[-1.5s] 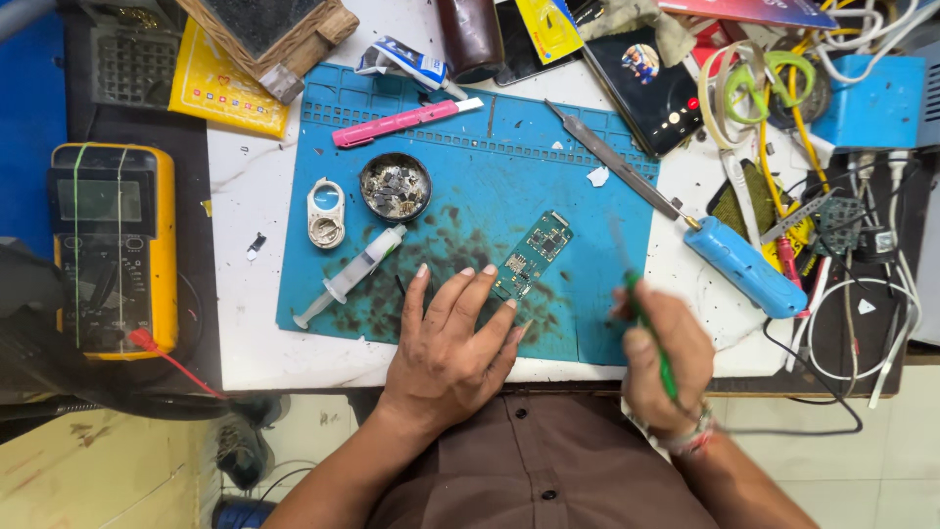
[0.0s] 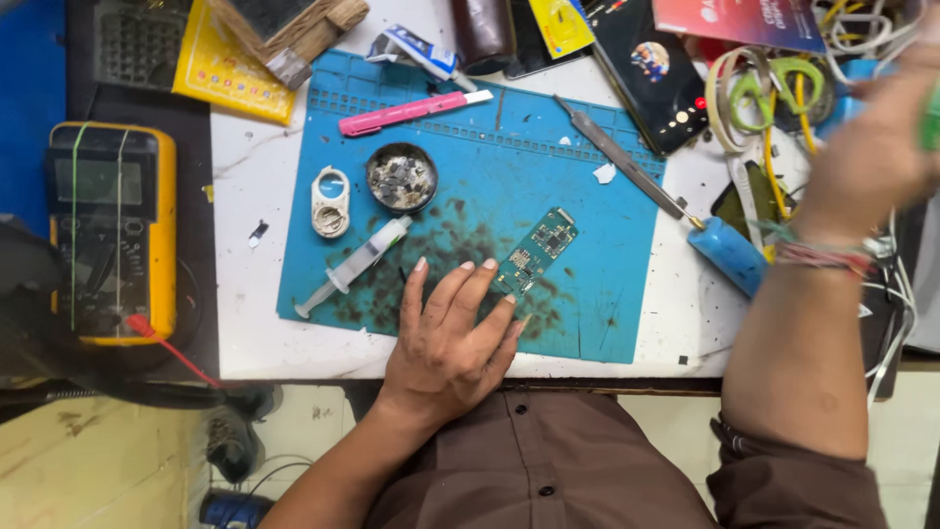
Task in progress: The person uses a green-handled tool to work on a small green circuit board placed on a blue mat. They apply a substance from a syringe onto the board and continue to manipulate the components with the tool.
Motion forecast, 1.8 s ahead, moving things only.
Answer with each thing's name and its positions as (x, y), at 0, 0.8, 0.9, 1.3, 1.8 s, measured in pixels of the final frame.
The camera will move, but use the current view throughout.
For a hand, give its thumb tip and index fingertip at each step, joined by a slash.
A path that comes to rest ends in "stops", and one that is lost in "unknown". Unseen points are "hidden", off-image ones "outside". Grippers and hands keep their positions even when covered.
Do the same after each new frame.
green-handled soldering iron: (930, 118) (614, 361) (612, 358) (604, 356) (599, 352)
right hand: (864, 62)/(859, 56) (606, 358)/(620, 344) (601, 356)/(614, 344) (591, 355)/(604, 343) (588, 352)/(601, 338)

